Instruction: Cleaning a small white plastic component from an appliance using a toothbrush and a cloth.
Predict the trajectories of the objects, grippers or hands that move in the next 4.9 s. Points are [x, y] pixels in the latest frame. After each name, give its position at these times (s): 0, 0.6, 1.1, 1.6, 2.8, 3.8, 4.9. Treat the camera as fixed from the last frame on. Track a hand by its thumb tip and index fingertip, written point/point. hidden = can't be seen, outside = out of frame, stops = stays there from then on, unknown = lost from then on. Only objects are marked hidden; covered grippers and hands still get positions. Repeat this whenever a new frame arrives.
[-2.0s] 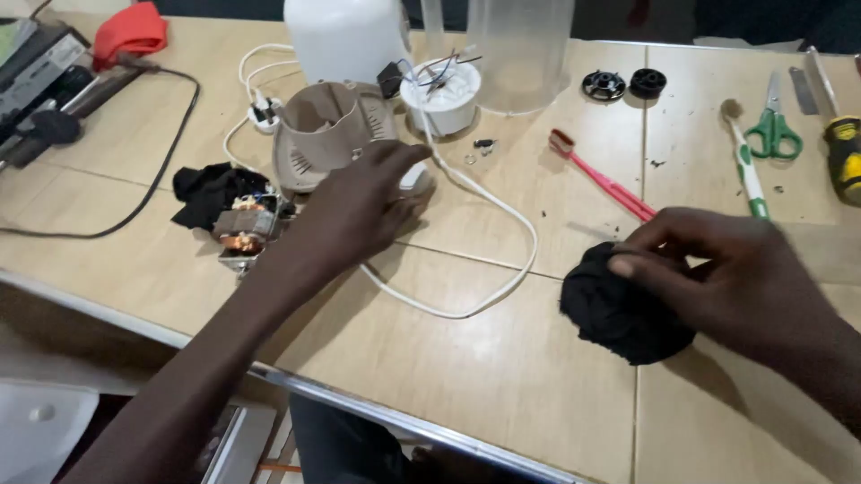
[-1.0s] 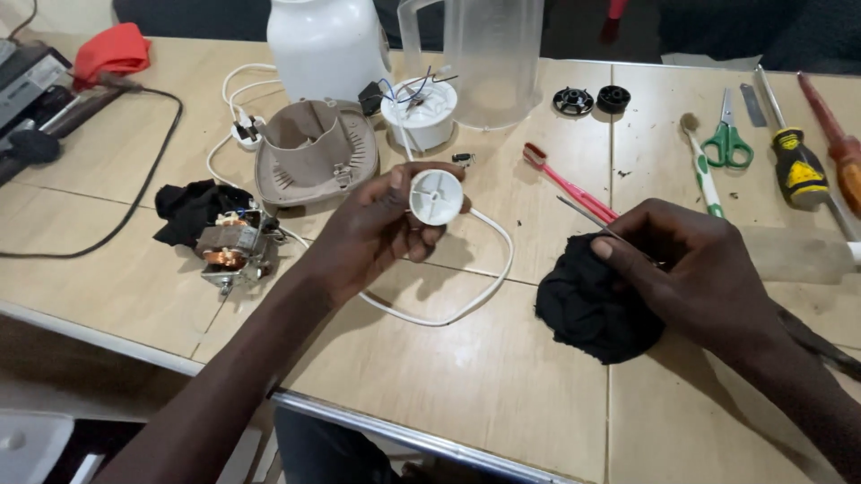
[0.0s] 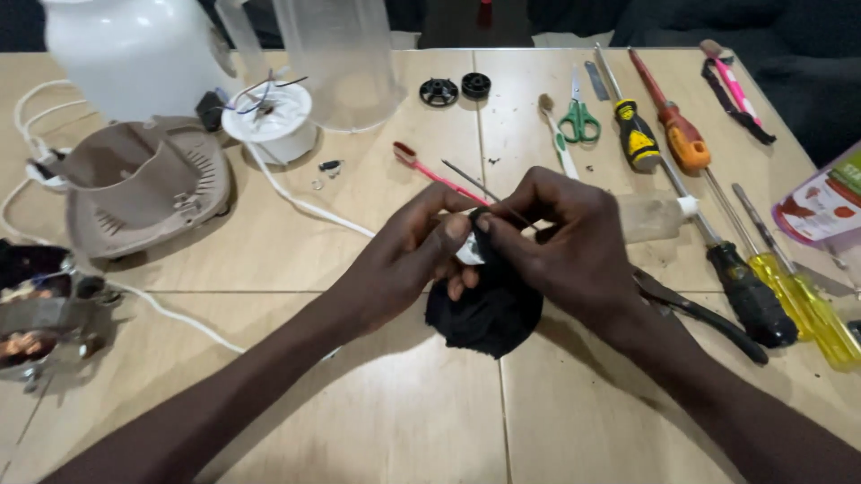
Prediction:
small round white plastic knob: [472, 239] [457, 233] [439, 193] [452, 216] [443, 218] [447, 243] [441, 237]
black cleaning cloth: [487, 302] [476, 315] [490, 273] [487, 275] [450, 307] [491, 267] [464, 269]
long thin metal needle: [487, 192] [524, 157] [558, 124] hidden hidden [479, 161] [477, 154]
left hand: [464, 219]/[478, 234] [449, 231]/[478, 221] [404, 185]/[454, 170] [426, 197]/[478, 200] [419, 192]/[417, 249] [430, 183]/[456, 224] [427, 190]/[465, 231]
right hand: [486, 217]/[497, 223] [479, 237]/[504, 247] [536, 172]/[547, 167] [490, 223]/[485, 202] [438, 241]/[441, 244] [477, 196]/[488, 199] [451, 194]/[468, 197]

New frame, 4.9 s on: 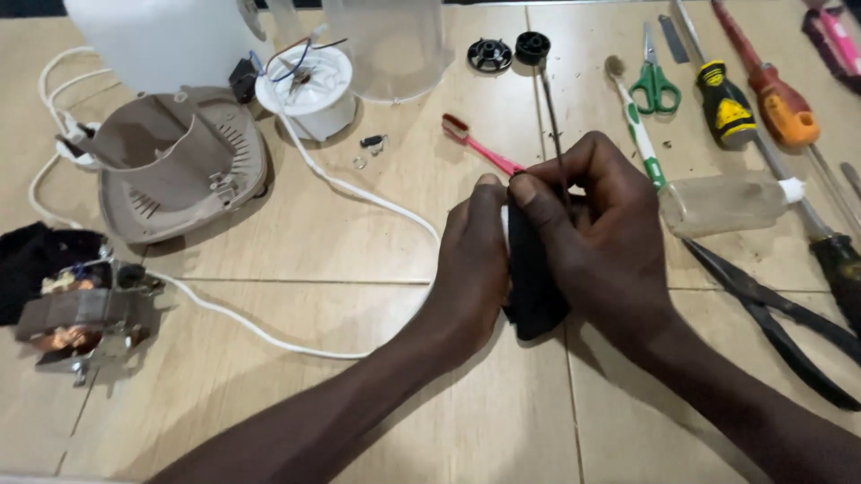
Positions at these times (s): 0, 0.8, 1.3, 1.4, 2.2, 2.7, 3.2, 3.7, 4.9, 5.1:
small round white plastic knob: [506, 231] [532, 213] [554, 219] [545, 214] [555, 236] [530, 206] [512, 246] [513, 229] [476, 224] [488, 233]
black cleaning cloth: [534, 269] [559, 257] [586, 253] [587, 245] [589, 262] [587, 247] [561, 277] [571, 260] [526, 285] [535, 286]
long thin metal needle: [556, 134] [593, 119] [603, 123] [619, 109] [621, 109] [622, 109] [597, 119] [574, 129] hidden hidden
left hand: [489, 176]/[533, 224] [507, 167]/[535, 210] [568, 235]/[536, 223] [552, 232]/[536, 212] [541, 256]/[543, 241] [563, 216]/[525, 219] [526, 258]/[509, 253] [545, 239]/[508, 216] [417, 154]/[490, 214] [439, 157]/[492, 221]
right hand: [521, 182]/[540, 186] [561, 159]/[565, 171] [577, 157]/[581, 160] [592, 144]/[586, 156] [561, 179]/[573, 183] [586, 152]/[574, 170] [515, 208]/[530, 210] [556, 166]/[539, 184] [517, 235]/[494, 216] [546, 239]/[502, 213]

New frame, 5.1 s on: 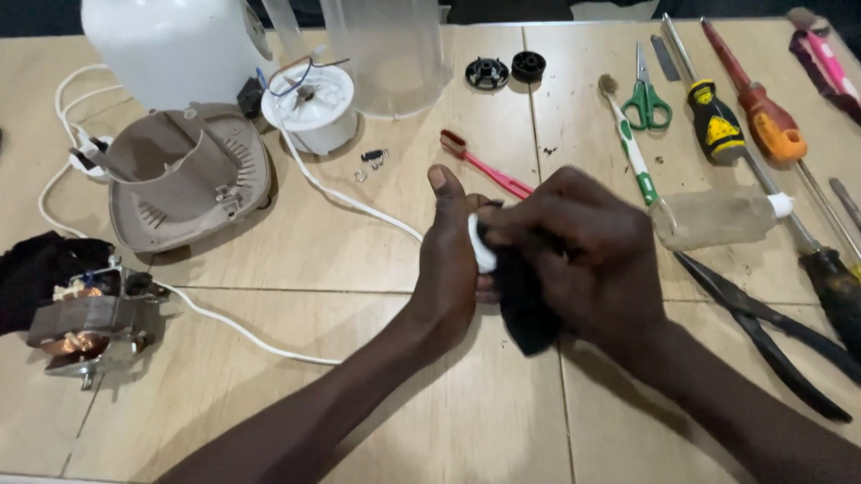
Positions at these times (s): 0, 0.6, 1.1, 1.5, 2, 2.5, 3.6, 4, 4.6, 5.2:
small round white plastic knob: [482, 243] [472, 230] [477, 229] [487, 212] [502, 224] [472, 227] [477, 217] [489, 196] [507, 210] [486, 198]
black cleaning cloth: [526, 296] [551, 253] [546, 262] [543, 269] [548, 275] [542, 280] [552, 252] [545, 255] [547, 264] [540, 265]
long thin metal needle: hidden [600, 109] [577, 150] [544, 166] [532, 151] [520, 192] [619, 116] [612, 126] [593, 147] [587, 172]
left hand: [433, 170]/[485, 232] [418, 152]/[497, 220] [427, 148]/[506, 213] [443, 157]/[503, 185] [468, 167]/[522, 195] [469, 171]/[470, 202] [435, 141]/[485, 193] [466, 165]/[519, 178] [480, 155]/[543, 180] [498, 213]/[524, 179]
right hand: [536, 250]/[493, 224] [579, 160]/[564, 150] [553, 185]/[546, 172] [537, 207]/[540, 193] [532, 192]/[537, 183] [526, 234]/[512, 220] [578, 167]/[581, 172] [566, 185]/[579, 172] [547, 201]/[567, 183] [587, 155]/[572, 171]

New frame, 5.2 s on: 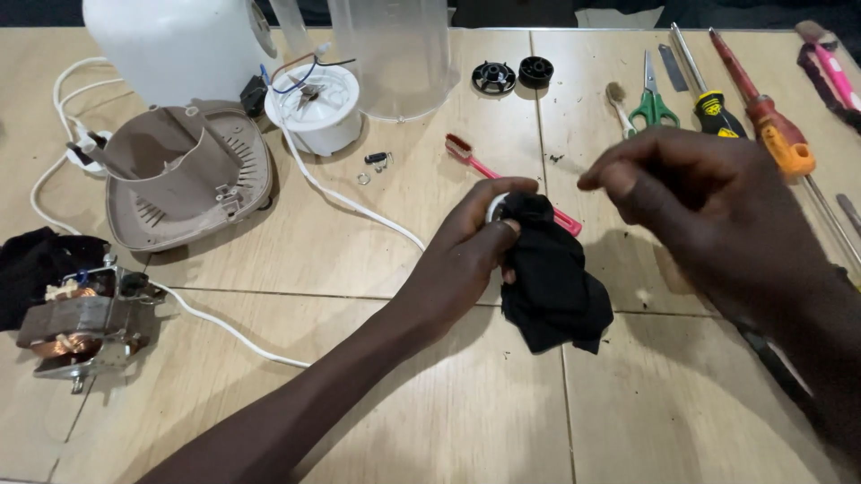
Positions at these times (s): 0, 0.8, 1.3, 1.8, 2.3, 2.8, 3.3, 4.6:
small round white plastic knob: [499, 208] [507, 203] [525, 224] [541, 231] [528, 224] [533, 227] [534, 230] [531, 218]
black cleaning cloth: [552, 278] [553, 278] [560, 289] [571, 297] [567, 289] stops
long thin metal needle: [605, 188] [597, 224] [642, 194] [663, 195] [669, 180] [699, 176] [679, 185] [670, 224]
left hand: [512, 224]/[538, 191] [511, 223]/[541, 187] [544, 253]/[554, 187] [559, 267]/[577, 215] [557, 249]/[567, 206] [557, 259]/[569, 212] [553, 264]/[576, 207] [555, 253]/[562, 198]
right hand: [606, 171]/[589, 186] [585, 220]/[585, 190] [575, 212]/[564, 214] [599, 217]/[593, 215] [602, 207]/[601, 203] [611, 193]/[607, 194] [600, 200]/[594, 197] [596, 223]/[584, 218]

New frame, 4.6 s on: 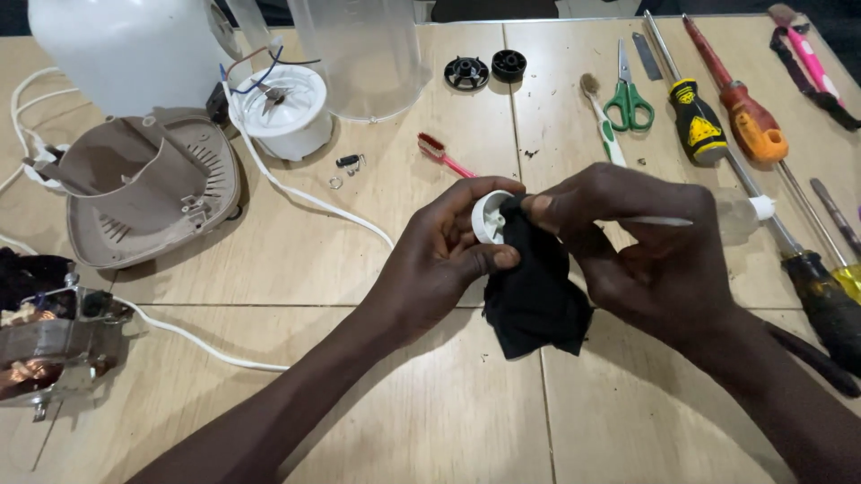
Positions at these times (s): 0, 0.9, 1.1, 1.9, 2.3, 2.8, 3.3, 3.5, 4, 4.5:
long thin metal needle: [626, 219] [643, 170] [614, 206] hidden hidden hidden [692, 128] [648, 154] [648, 162] [630, 207]
left hand: [517, 253]/[523, 196] [510, 254]/[503, 175] [503, 254]/[489, 175] [519, 268]/[489, 196] [519, 265]/[491, 196] [516, 277]/[500, 203] [509, 259]/[496, 186] [504, 249]/[500, 174] [509, 242]/[517, 181] [471, 196]/[524, 179]
right hand: [555, 221]/[542, 217] [564, 196]/[570, 191] [544, 225]/[552, 219] [542, 225]/[549, 227] [551, 209]/[551, 211] [551, 231]/[541, 233] [600, 154]/[619, 155] [579, 180]/[589, 173] [565, 181]/[567, 173] [554, 230]/[589, 224]

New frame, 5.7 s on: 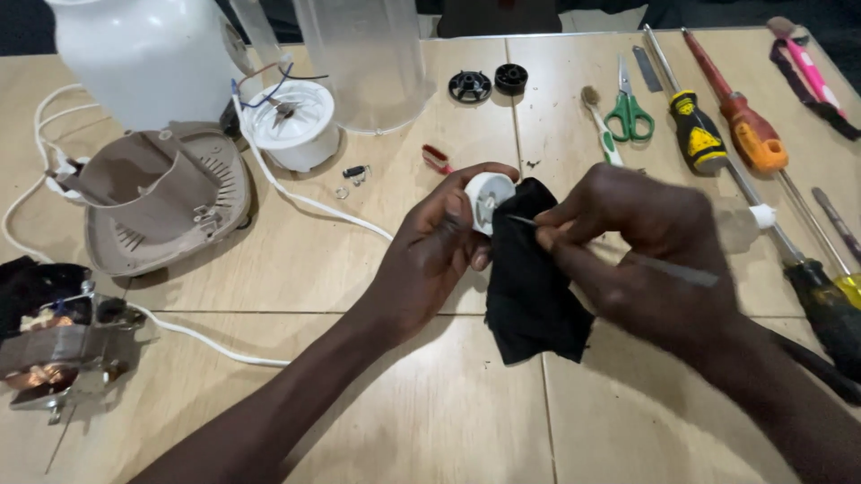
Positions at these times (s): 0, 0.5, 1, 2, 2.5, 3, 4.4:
small round white plastic knob: [488, 203] [480, 202] [477, 192] [498, 227] [493, 293] [500, 295] [470, 241]
black cleaning cloth: [533, 282] [520, 285] [529, 288] [524, 284] [505, 343] [520, 338] [533, 287]
long thin metal needle: [612, 250] [581, 276] [733, 188] [628, 204] [592, 254] [592, 239] [637, 236]
left hand: [460, 194]/[514, 178] [449, 186]/[507, 186] [444, 178]/[501, 160] [472, 195]/[518, 212] [490, 219]/[494, 291] [498, 233]/[517, 271] [453, 182]/[489, 246]
right hand: [537, 235]/[557, 249] [527, 251]/[537, 265] [638, 150]/[600, 157] [536, 227]/[539, 208] [508, 264]/[518, 242] [533, 271]/[533, 248] [551, 217]/[566, 208]

